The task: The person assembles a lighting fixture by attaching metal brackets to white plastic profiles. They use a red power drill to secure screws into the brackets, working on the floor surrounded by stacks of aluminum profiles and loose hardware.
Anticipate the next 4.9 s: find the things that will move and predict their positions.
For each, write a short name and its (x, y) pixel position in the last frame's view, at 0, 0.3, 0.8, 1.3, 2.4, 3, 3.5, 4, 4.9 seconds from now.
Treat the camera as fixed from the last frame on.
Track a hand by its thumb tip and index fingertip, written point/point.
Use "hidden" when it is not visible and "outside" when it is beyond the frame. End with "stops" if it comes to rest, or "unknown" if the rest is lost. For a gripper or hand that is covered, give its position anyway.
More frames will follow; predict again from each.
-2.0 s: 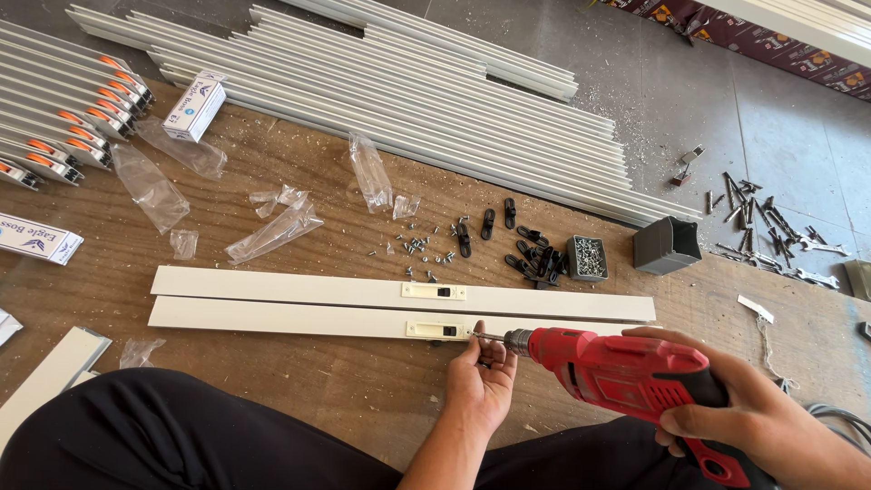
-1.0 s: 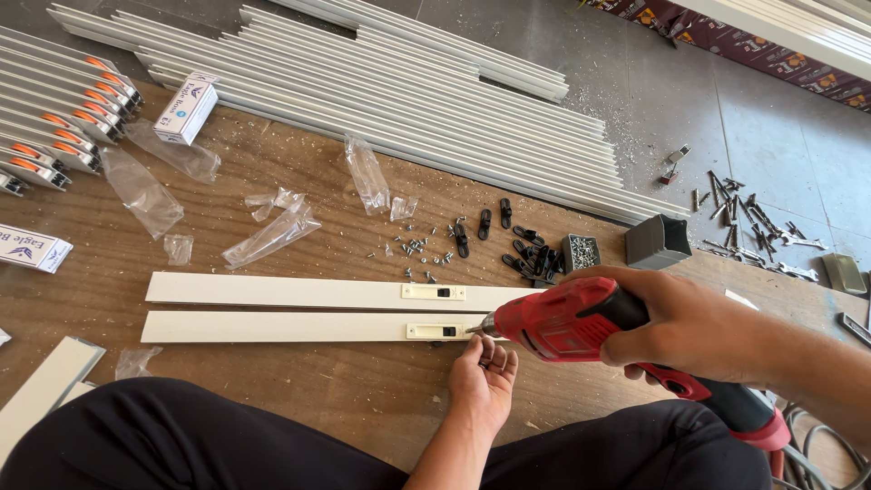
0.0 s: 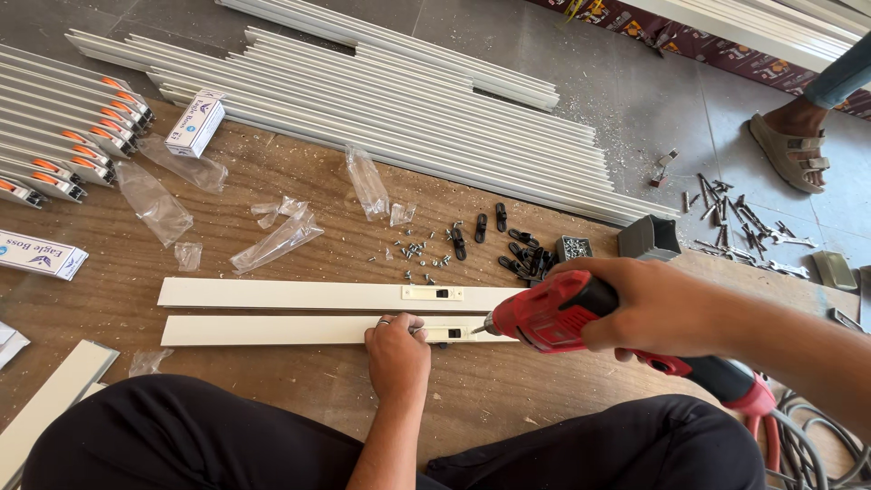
red power drill: (561, 313) (544, 314) (538, 314) (555, 319) (519, 302) (542, 309) (532, 318) (528, 313) (568, 313)
left hand: (423, 334)/(419, 329) (425, 332)/(422, 328) (428, 337)/(422, 332) (428, 337)/(424, 333) (432, 337)/(428, 334) (431, 334)/(428, 332) (429, 329)/(423, 326) (419, 332)/(416, 330) (405, 300)/(403, 297)
right hand: (574, 346)/(546, 291) (558, 353)/(537, 295) (558, 348)/(537, 291) (553, 356)/(548, 306) (543, 331)/(529, 299) (568, 338)/(542, 287) (568, 357)/(529, 291) (568, 356)/(530, 287) (600, 355)/(557, 297)

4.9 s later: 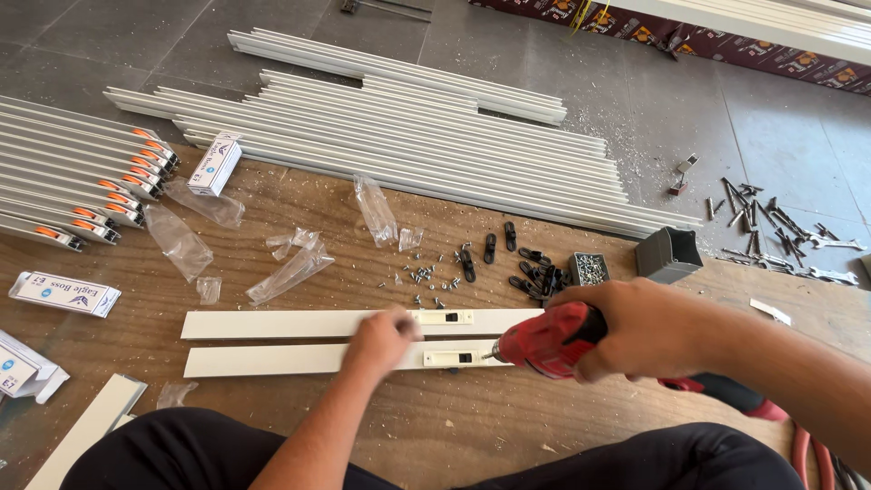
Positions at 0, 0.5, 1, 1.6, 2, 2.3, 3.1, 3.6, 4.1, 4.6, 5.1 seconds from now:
red power drill: (558, 340) (608, 351) (607, 336) (586, 353) (535, 340) (500, 335) (439, 328) (440, 331) (436, 339) (425, 348) (432, 346)
left hand: (410, 326)/(409, 322) (381, 278)/(374, 280) (425, 300)/(434, 301) (433, 333)/(439, 326) (416, 365)/(433, 350) (416, 373)/(431, 352) (422, 365)/(418, 355) (411, 364)/(420, 355) (414, 360)/(420, 354) (427, 350)/(421, 351) (410, 361)/(419, 349)
right hand: (588, 384)/(550, 323) (624, 388)/(601, 326) (628, 371)/(621, 313) (608, 392)/(587, 323) (546, 373)/(527, 309) (517, 372)/(497, 310) (463, 369)/(458, 320) (476, 369)/(451, 317) (470, 378)/(449, 326) (469, 376)/(446, 343) (467, 380)/(444, 334)

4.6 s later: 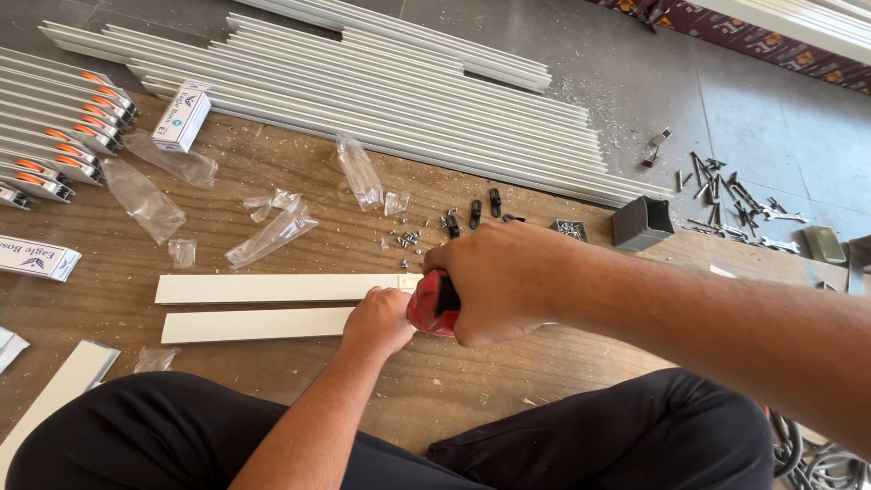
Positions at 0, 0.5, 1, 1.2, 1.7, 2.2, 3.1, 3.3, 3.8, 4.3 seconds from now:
red power drill: (434, 304) (442, 301) (446, 310) (449, 303) (437, 302) (437, 299) (595, 327) (588, 320) (597, 293) (585, 301)
left hand: (421, 312)/(415, 314) (403, 324)/(412, 313) (413, 321)/(408, 321) (411, 323)/(410, 317) (409, 327)/(407, 312) (413, 324)/(407, 315) (428, 278)/(425, 268) (413, 250)/(412, 241) (387, 244)/(383, 225) (405, 247)/(401, 233)
right hand: (481, 328)/(453, 299) (479, 332)/(452, 290) (506, 329)/(458, 302) (497, 326)/(450, 291) (479, 341)/(449, 286) (464, 335)/(457, 294) (626, 322)/(599, 325) (623, 322)/(585, 313) (634, 327)/(585, 284) (616, 325)/(570, 292)

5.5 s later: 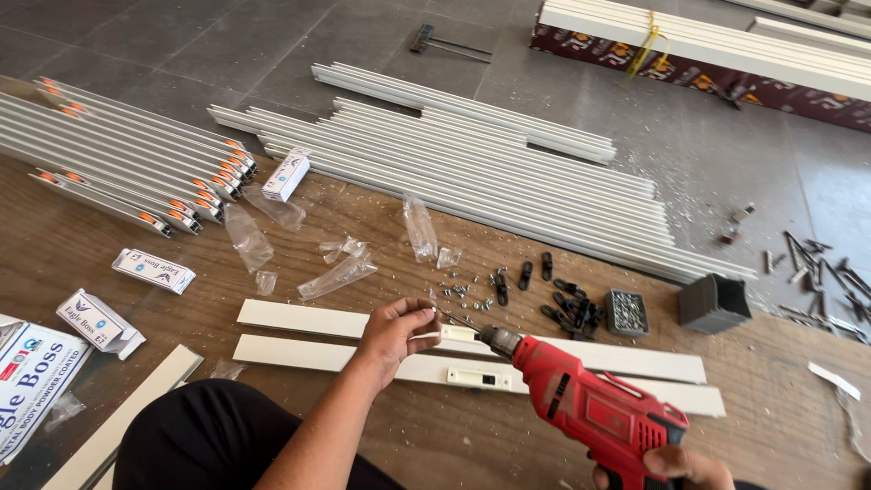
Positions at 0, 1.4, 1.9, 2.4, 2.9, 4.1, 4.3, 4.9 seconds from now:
red power drill: (596, 408) (547, 367) (521, 358) (492, 347) (524, 341) (598, 409) (582, 409) (589, 411)
left hand: (428, 312)/(432, 310) (440, 372)/(452, 369) (439, 375)/(451, 370) (439, 381)/(449, 370) (441, 377)/(453, 361) (432, 338)/(443, 332) stops
right hand: (657, 461)/(597, 416) (561, 384)/(562, 357) (534, 379)/(530, 341) (510, 372)/(486, 327) (546, 366)/(534, 319) (647, 456)/(624, 421) (626, 451)/(606, 418) (630, 449)/(606, 411)

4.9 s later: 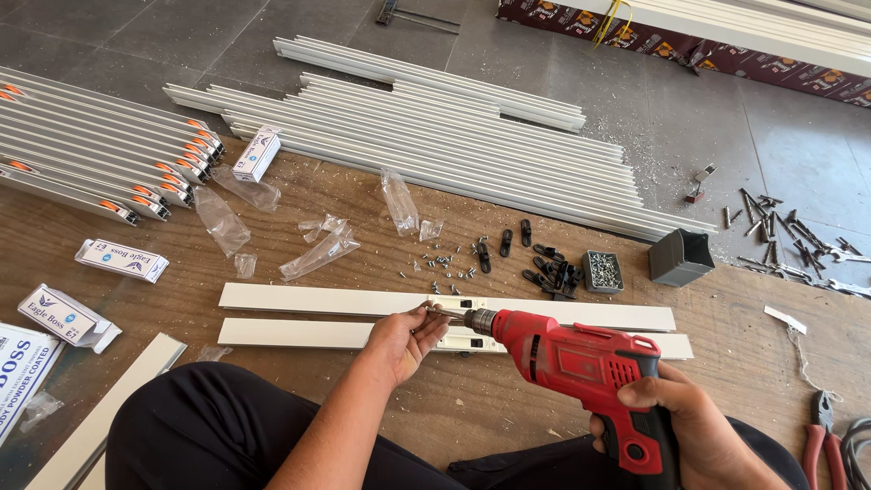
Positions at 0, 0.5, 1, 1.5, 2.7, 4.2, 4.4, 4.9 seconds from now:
red power drill: (582, 365) (590, 370) (588, 362) (561, 341) (516, 324) (503, 331) stops
left hand: (421, 309)/(433, 306) (429, 319)/(440, 317) (437, 328)/(446, 323) (446, 343)/(445, 338) (441, 338)/(440, 333) (440, 346)/(440, 343) stops
right hand: (623, 394)/(597, 365) (634, 396)/(610, 377) (636, 388)/(614, 362) (602, 369)/(575, 324) (542, 349)/(529, 319) (519, 351)/(520, 322) (523, 350)/(518, 318) (528, 345)/(520, 319)

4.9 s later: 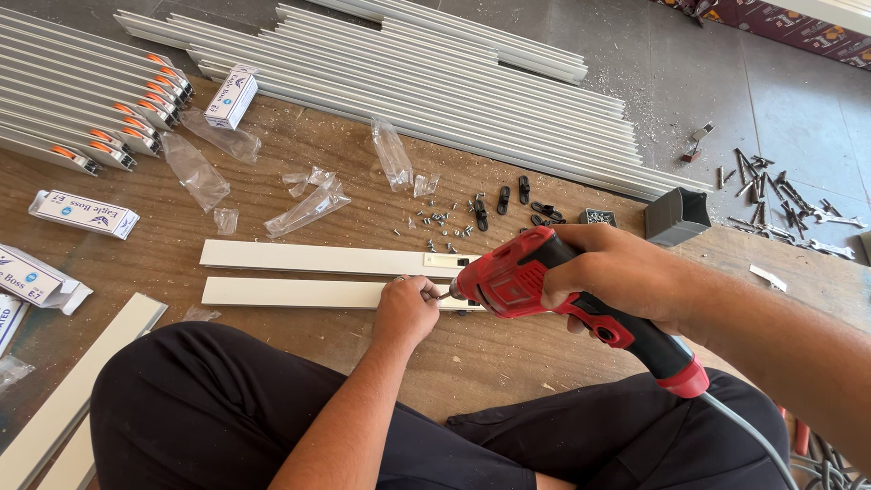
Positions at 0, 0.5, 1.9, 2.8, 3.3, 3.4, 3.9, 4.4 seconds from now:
red power drill: (520, 276) (482, 267) (462, 271) (499, 272) (590, 351) (579, 350) (621, 366) (621, 366)
white profile with latch: (440, 298) (440, 298) (440, 298) (434, 293) (442, 293) (440, 294) (467, 220) (588, 137)
left hand: (433, 304)/(434, 300) (437, 306)/(434, 299) (434, 305)/(430, 296) (433, 309)/(429, 279) (444, 310)/(441, 277) (445, 308)/(440, 276) (447, 224)/(459, 194) (504, 238)/(493, 207)
right hand: (544, 298)/(531, 273) (488, 288)/(494, 260) (477, 309)/(476, 253) (523, 305)/(525, 259) (612, 332)/(629, 368) (605, 331)/(629, 365) (533, 292)/(534, 241) (592, 76)/(627, 1)

